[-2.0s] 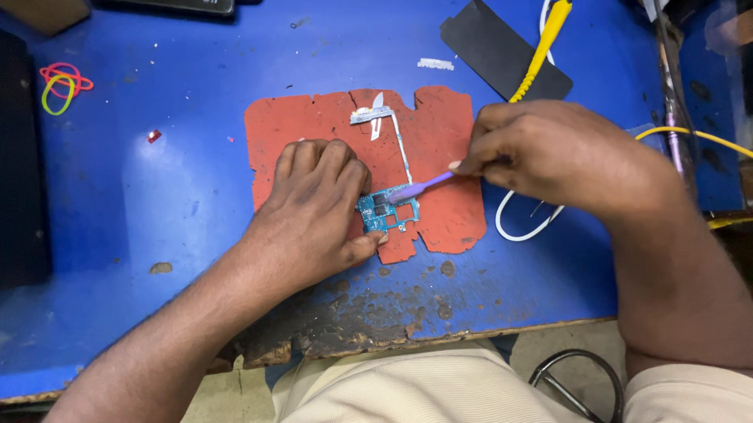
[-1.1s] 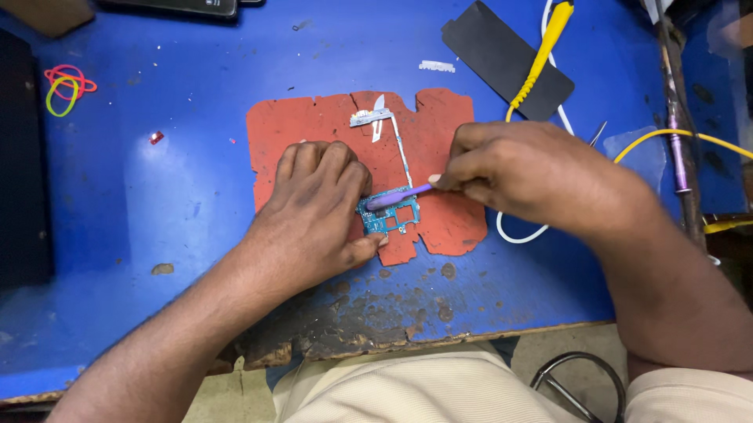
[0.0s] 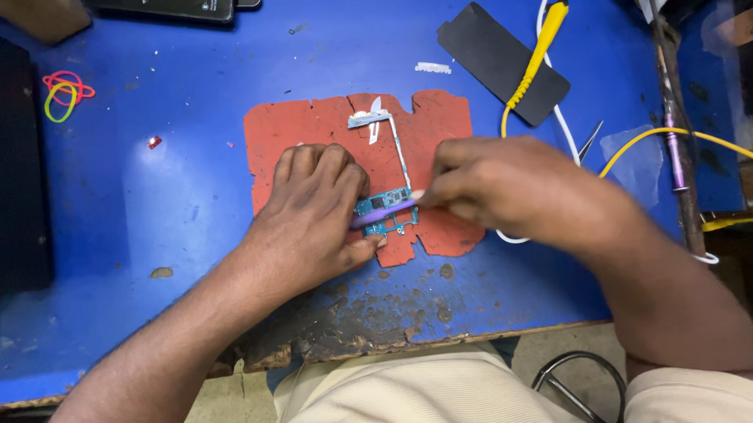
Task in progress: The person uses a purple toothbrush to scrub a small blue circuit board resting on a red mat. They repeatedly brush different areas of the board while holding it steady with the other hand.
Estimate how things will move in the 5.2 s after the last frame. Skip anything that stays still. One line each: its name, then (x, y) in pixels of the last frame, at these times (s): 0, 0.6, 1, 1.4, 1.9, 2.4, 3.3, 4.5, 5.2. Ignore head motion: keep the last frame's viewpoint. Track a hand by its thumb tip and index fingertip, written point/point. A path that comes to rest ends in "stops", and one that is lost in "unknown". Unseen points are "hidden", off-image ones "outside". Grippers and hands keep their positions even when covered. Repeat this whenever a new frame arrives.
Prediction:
purple toothbrush: (400, 207) (381, 220) (397, 217) (418, 198) (383, 205) (414, 182) (397, 194) (426, 184) (422, 186)
right hand: (458, 213)/(424, 201) (448, 221)/(418, 209) (455, 224)/(419, 209) (453, 211)/(425, 197) (454, 211)/(417, 197) (453, 197)/(424, 185) (463, 197)/(437, 188) (473, 188)/(448, 176) (468, 193)/(443, 180)

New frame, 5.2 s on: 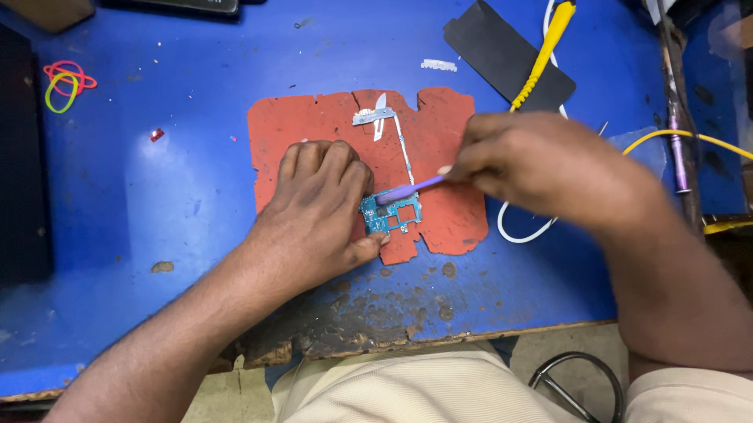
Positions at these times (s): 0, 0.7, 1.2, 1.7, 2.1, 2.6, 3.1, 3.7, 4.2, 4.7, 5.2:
purple toothbrush: (426, 183) (435, 173) (423, 184) (427, 183) (433, 183) (429, 183) (412, 195) (425, 191) (414, 197) (437, 179) (409, 198)
right hand: (473, 191)/(447, 178) (491, 177)/(472, 165) (475, 190)/(461, 179) (473, 189)/(454, 178) (476, 191)/(457, 180) (476, 190)/(453, 177) (471, 196)/(447, 183) (469, 195)/(448, 181) (474, 198)/(448, 185) (474, 190)/(455, 179) (469, 197)/(447, 186)

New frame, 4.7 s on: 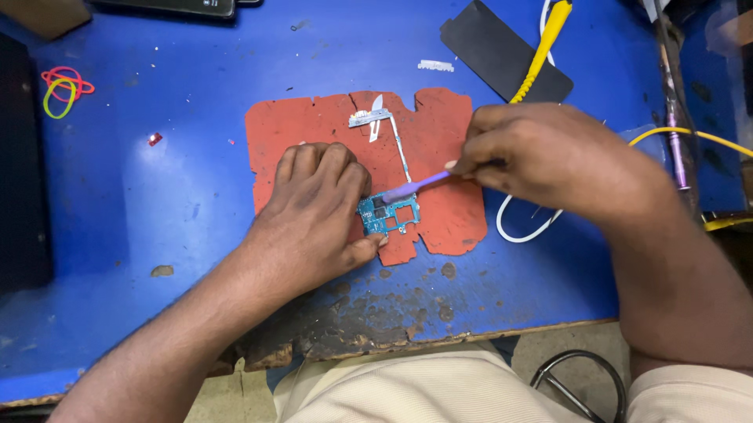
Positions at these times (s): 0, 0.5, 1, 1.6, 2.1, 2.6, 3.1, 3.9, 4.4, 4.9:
purple toothbrush: (433, 180) (405, 199) (434, 187) (415, 197) (432, 186) (406, 198) (433, 181) (417, 186) stops

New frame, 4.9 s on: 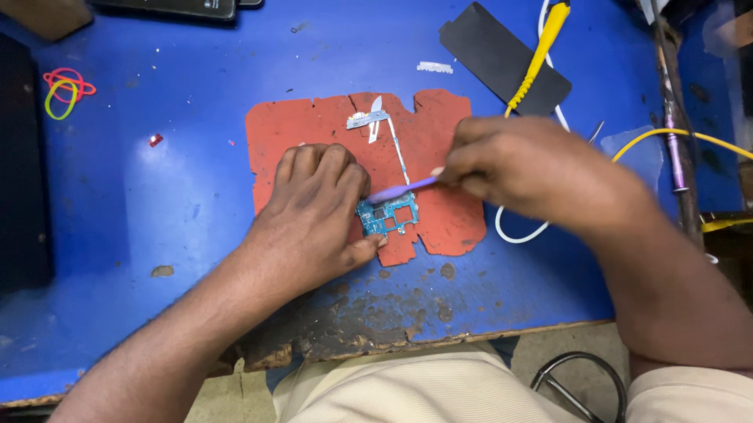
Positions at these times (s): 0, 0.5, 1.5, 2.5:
purple toothbrush: (419, 184) (416, 187) (405, 204) (404, 198)
right hand: (468, 188)/(449, 178) (468, 190)/(449, 180) (460, 205)/(437, 194) (462, 201)/(437, 190)

